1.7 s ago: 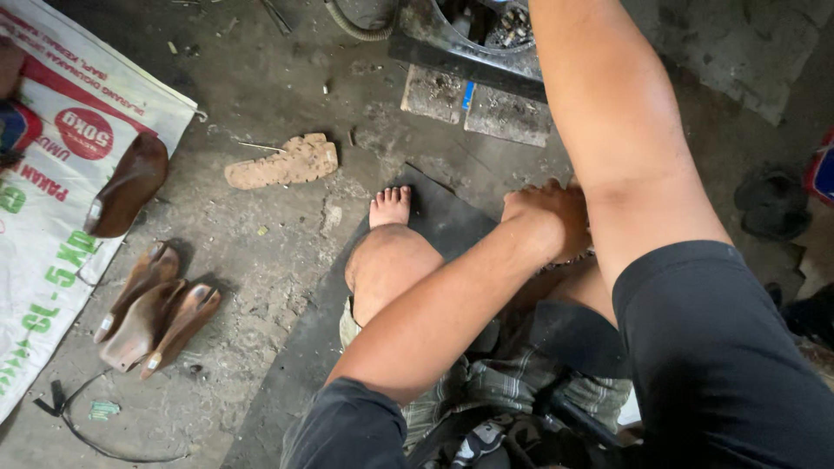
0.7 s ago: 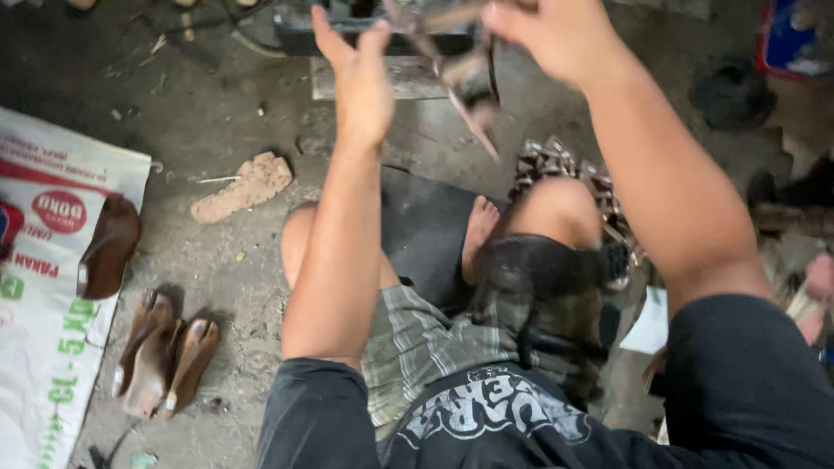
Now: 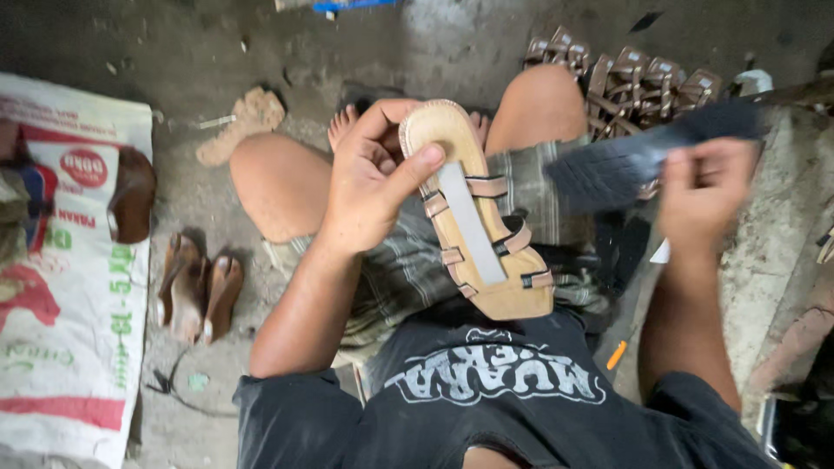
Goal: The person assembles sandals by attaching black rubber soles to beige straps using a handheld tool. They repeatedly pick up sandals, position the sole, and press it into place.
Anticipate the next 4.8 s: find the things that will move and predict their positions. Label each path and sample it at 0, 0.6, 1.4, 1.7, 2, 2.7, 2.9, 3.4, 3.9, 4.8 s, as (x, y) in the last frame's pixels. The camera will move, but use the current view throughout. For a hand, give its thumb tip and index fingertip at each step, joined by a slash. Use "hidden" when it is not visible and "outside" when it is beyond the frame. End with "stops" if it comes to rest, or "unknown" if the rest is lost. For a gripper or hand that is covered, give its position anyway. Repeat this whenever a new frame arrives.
beige strappy sandal: (476, 221) (461, 227) (461, 261) (461, 254) (452, 254) (502, 225) (517, 216) (551, 196) (530, 189) (554, 207)
black rubber sole: (645, 159) (513, 261) (497, 248) (494, 249) (487, 250) (456, 244) (434, 243) (561, 232) (555, 213) (543, 237)
left hand: (437, 152)/(430, 114) (438, 208)/(440, 162) (437, 230)/(460, 181) (469, 245)/(461, 186) (469, 252)/(458, 192) (435, 248)/(420, 208) (443, 225)/(433, 187) (449, 276)/(435, 228) (530, 261)/(503, 247) (527, 211)/(535, 183)
right hand: (684, 154)/(698, 156) (528, 244)/(521, 214) (513, 239)/(510, 207) (511, 243)/(504, 211) (508, 250)/(501, 200) (492, 259)/(477, 206) (471, 290)/(458, 232) (624, 214)/(642, 205) (589, 176)/(602, 167) (597, 208)/(595, 202)

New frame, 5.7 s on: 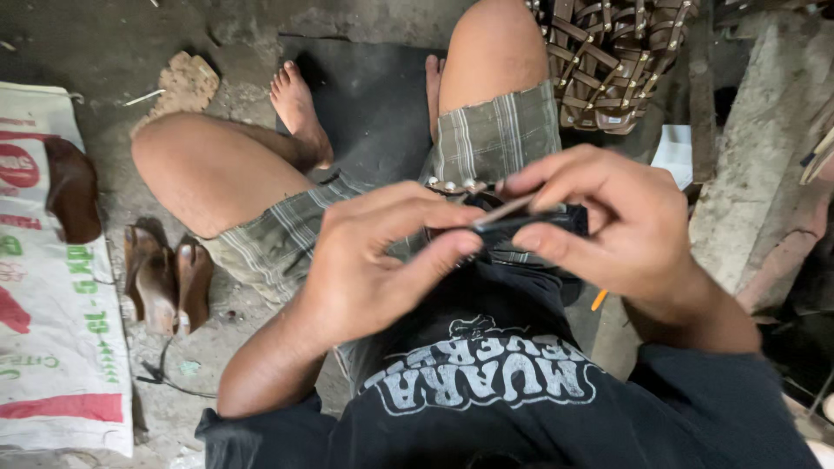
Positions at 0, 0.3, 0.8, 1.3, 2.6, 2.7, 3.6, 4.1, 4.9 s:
beige strappy sandal: (489, 208) (473, 207) (445, 212) (411, 197) (457, 176) (455, 172) (498, 241) (481, 154) (431, 188)
black rubber sole: (515, 232) (482, 238) (469, 231) (409, 163) (464, 163) (461, 158) (506, 152) (457, 131) (424, 158)
left hand: (470, 242)/(471, 213) (441, 249)/(443, 224) (421, 252)/(409, 215) (348, 178)/(311, 173) (462, 182)/(452, 171) (458, 178)/(448, 166) (488, 253)/(470, 201) (426, 206)/(376, 156) (413, 182)/(391, 168)
right hand: (523, 232)/(526, 207) (529, 214)/(531, 208) (503, 192)/(520, 169) (496, 176)/(508, 137) (524, 184)/(515, 154) (530, 176)/(522, 148) (502, 264)/(496, 202) (482, 144)/(488, 97) (435, 179)/(444, 164)

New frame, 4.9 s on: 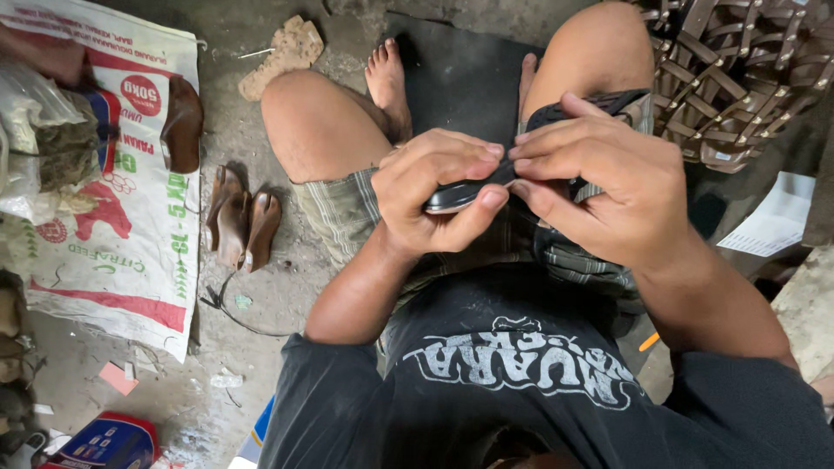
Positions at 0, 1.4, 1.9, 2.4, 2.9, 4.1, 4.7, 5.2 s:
beige strappy sandal: (515, 189) (507, 164) (525, 156) (547, 153) (540, 150) (597, 227) (569, 216) (500, 187)
black rubber sole: (515, 159) (512, 127) (532, 121) (430, 153) (551, 121) (610, 170) (563, 175) (495, 150)
left hand: (499, 180)/(481, 163) (477, 160)/(496, 114) (503, 200)/(523, 94) (541, 138)/(563, 93) (534, 139)/(557, 98) (562, 213)/(561, 191) (542, 206)/(528, 176) (439, 196)/(439, 159)
right hand: (520, 181)/(533, 169) (539, 130)/(547, 102) (594, 128)/(595, 106) (569, 122)/(582, 108) (584, 122)/(599, 104) (618, 235)/(649, 206) (587, 193)/(612, 159) (540, 168)/(527, 129)

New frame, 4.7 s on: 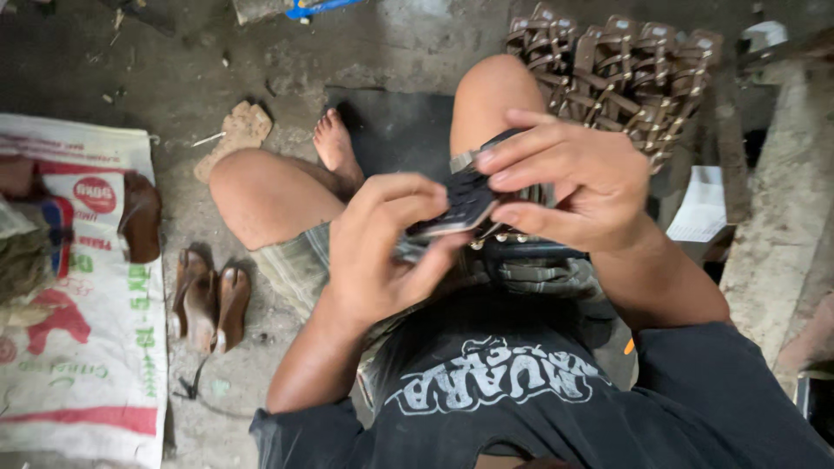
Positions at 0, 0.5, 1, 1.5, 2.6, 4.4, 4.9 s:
beige strappy sandal: (482, 228) (431, 216) (396, 228) (435, 219) (424, 204) hidden (345, 122)
black rubber sole: (469, 195) (420, 186) (390, 205) (425, 194) hidden hidden (355, 107)
left hand: (460, 224)/(438, 200) (382, 235)/(373, 202) (379, 233)/(376, 206) (378, 236)/(380, 209) (391, 204)/(401, 190) (316, 40)/(299, 18) (308, 57)/(273, 33)
right hand: (494, 207)/(503, 175) (460, 195)/(440, 165) (400, 213)/(400, 204) (473, 190)/(455, 183) (472, 225)/(482, 203) unknown

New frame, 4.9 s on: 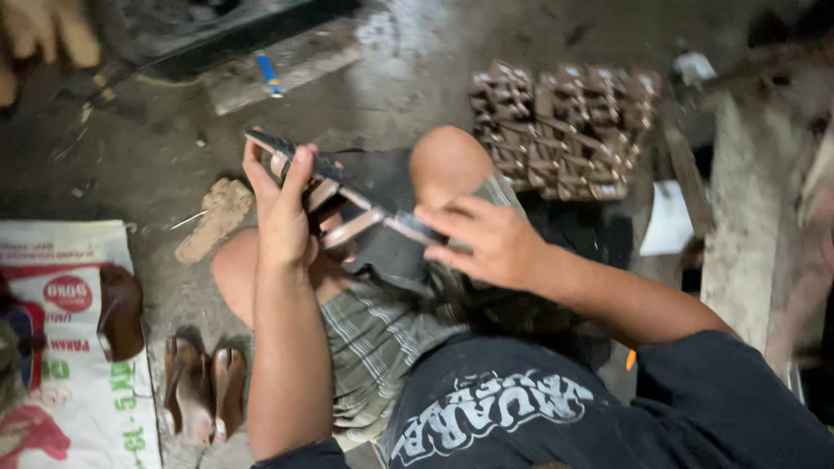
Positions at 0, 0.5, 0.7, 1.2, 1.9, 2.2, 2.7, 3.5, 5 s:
beige strappy sandal: (341, 208) (412, 347) (413, 359) (421, 353) (418, 361) (409, 360) (408, 359) (418, 338) (450, 377)
black rubber sole: (349, 193) (427, 343) (422, 339) (436, 351) (431, 353) (423, 350) (425, 353) (439, 329) (476, 361)
black-handled hammer tool: hidden hidden (537, 307) (514, 381) (512, 376) (493, 358) (475, 348) (482, 341) (525, 377)
left hand: (298, 151)/(256, 127) (415, 313)/(362, 245) (441, 361)/(355, 273) (462, 406)/(383, 300) (464, 419)/(404, 318) (434, 380)/(387, 306) (424, 373)/(361, 280) (432, 330)/(379, 271) (462, 336)/(457, 313)
right hand: (428, 257)/(417, 216) (503, 320)/(477, 297) (514, 313)/(494, 280) (499, 394)/(492, 381) (487, 408)/(479, 397) (474, 379)/(465, 367) (457, 358)/(449, 346) (469, 327)/(464, 314) (503, 328)/(499, 316)

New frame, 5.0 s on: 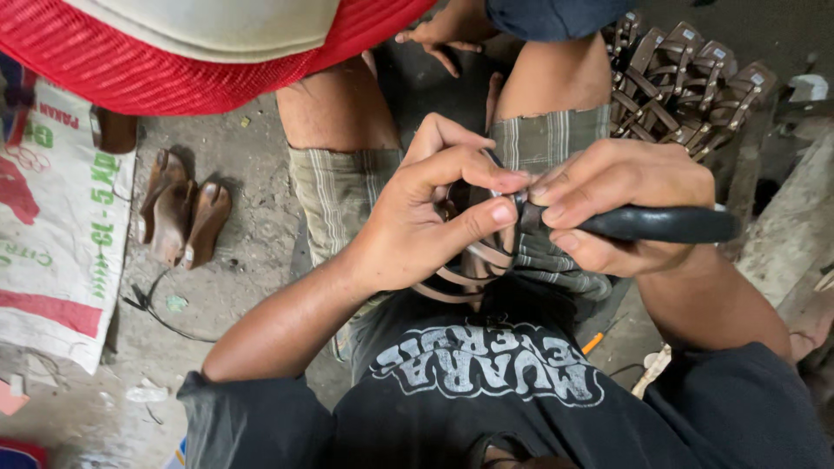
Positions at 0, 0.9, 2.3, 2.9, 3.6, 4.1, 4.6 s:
beige strappy sandal: (476, 254) (483, 191) (475, 231) (455, 235) (465, 242) (472, 239) (480, 246)
black rubber sole: (511, 248) hidden (498, 231) (471, 236) (482, 242) (489, 240) (497, 248)
black-handled hammer tool: (639, 223) (618, 217) (562, 273) (567, 304) (571, 306) (577, 298) (590, 304)
left hand: (507, 217)/(512, 191) (509, 240)/(523, 122) (488, 246)/(459, 162) (468, 301)/(456, 180) (481, 317)/(477, 196) (485, 313)/(495, 217) (485, 317)/(503, 208)
right hand: (557, 223)/(561, 207) (568, 222)/(571, 207) (508, 264)/(521, 234) (518, 312)/(517, 295) (520, 317)/(521, 303) (524, 310)/(526, 296) (524, 318)/(524, 299)

